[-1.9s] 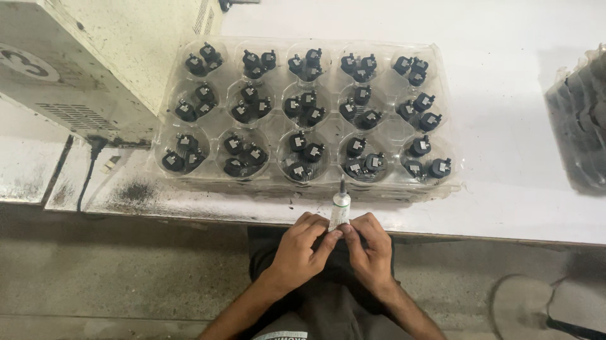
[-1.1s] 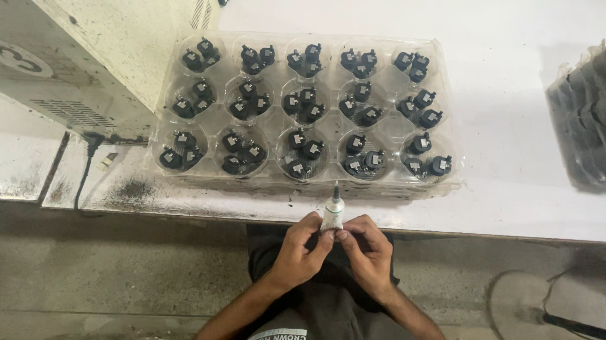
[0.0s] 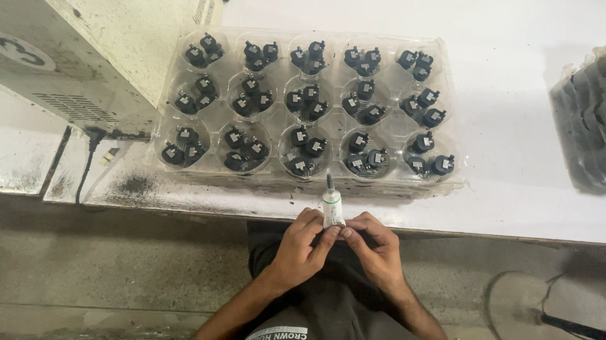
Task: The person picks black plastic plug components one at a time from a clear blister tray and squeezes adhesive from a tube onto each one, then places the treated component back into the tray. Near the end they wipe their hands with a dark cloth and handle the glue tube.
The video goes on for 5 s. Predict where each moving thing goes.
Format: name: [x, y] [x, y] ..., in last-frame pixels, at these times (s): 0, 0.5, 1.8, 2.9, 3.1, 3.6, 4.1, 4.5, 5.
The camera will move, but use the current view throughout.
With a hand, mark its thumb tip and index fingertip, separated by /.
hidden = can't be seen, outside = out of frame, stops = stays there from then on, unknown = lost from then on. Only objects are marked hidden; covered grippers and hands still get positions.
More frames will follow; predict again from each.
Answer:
white glue tube: [332, 206] [336, 206] [337, 208] [337, 207] [341, 212] [338, 213] [336, 209] [319, 223] [295, 217]
left hand: [335, 231]/[334, 228] [334, 234]/[335, 231] [336, 232]/[329, 235] [333, 233]/[333, 232] [334, 236]/[330, 234] [337, 235]/[329, 232] [335, 234]/[327, 234] [315, 218]/[327, 206] [283, 203]/[300, 194]
right hand: [347, 233]/[342, 225] [341, 236]/[340, 229] [345, 228]/[348, 229] [343, 233]/[346, 228] [344, 237]/[345, 232] [352, 228]/[354, 224] [345, 230]/[346, 228] [329, 240]/[331, 238] [318, 257]/[308, 248]

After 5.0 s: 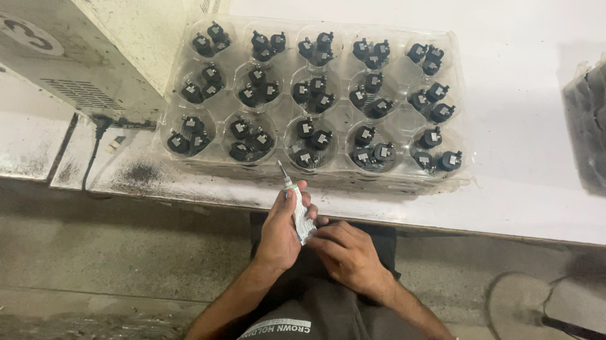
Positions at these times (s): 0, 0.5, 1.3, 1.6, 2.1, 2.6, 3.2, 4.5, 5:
white glue tube: [298, 209] [298, 207] [305, 211] [308, 212] [314, 205] [323, 205] [331, 205] [316, 206] [317, 201]
left hand: [286, 195]/[304, 186] [285, 193]/[304, 187] [299, 206]/[315, 193] [305, 211]/[322, 196] [313, 211]/[326, 192] [323, 222]/[318, 217] [328, 224]/[322, 217] [317, 214]/[320, 210] [322, 215]/[325, 208]
right hand: [320, 249]/[310, 240] [324, 248]/[309, 236] [320, 237]/[322, 220] [324, 237]/[318, 232] [328, 228]/[323, 224] [333, 218]/[330, 215] [340, 219]/[337, 216] [338, 248]/[320, 235] [332, 243]/[324, 230]

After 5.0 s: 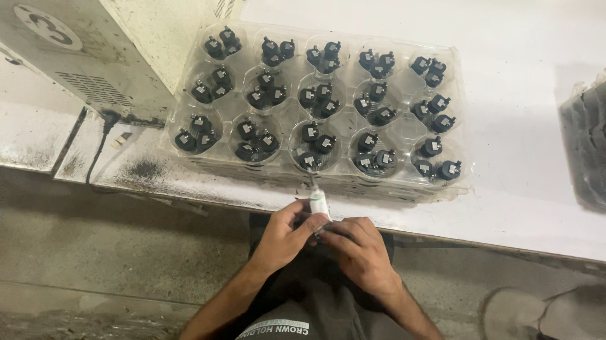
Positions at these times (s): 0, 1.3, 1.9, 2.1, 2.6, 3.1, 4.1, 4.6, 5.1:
white glue tube: [318, 203] [330, 201] [343, 211] [344, 216] [347, 215] [343, 212] [312, 210] [316, 213] [327, 209]
left hand: [323, 216]/[326, 211] [327, 230]/[322, 224] [329, 230]/[325, 224] [329, 227]/[328, 216] [330, 227]/[329, 215] [340, 231]/[328, 203] [317, 207]/[309, 195] [323, 212]/[314, 197] [335, 223]/[325, 196]
right hand: [331, 245]/[325, 231] [340, 225]/[338, 217] [340, 226]/[337, 220] [345, 225]/[339, 216] [347, 224]/[339, 213] [346, 221]/[347, 215] [328, 245]/[318, 234] [334, 248]/[322, 237] [330, 244]/[331, 230]

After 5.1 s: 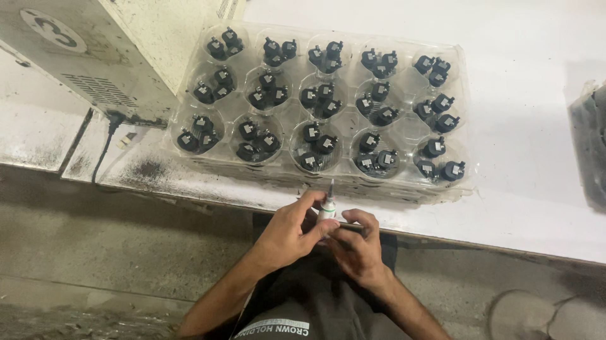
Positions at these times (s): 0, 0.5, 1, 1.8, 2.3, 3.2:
white glue tube: [328, 211] [323, 211] [331, 203] [177, 173] [152, 148] hidden
left hand: [336, 225]/[326, 198] [325, 216]/[316, 195] [333, 212]/[325, 189] [172, 160]/[158, 162] [159, 144]/[135, 139] [160, 148]/[145, 141]
right hand: [331, 245]/[332, 231] [336, 233]/[334, 220] [340, 222]/[330, 206] [333, 192]/[334, 177] [332, 191]/[367, 196] [332, 203]/[358, 209]

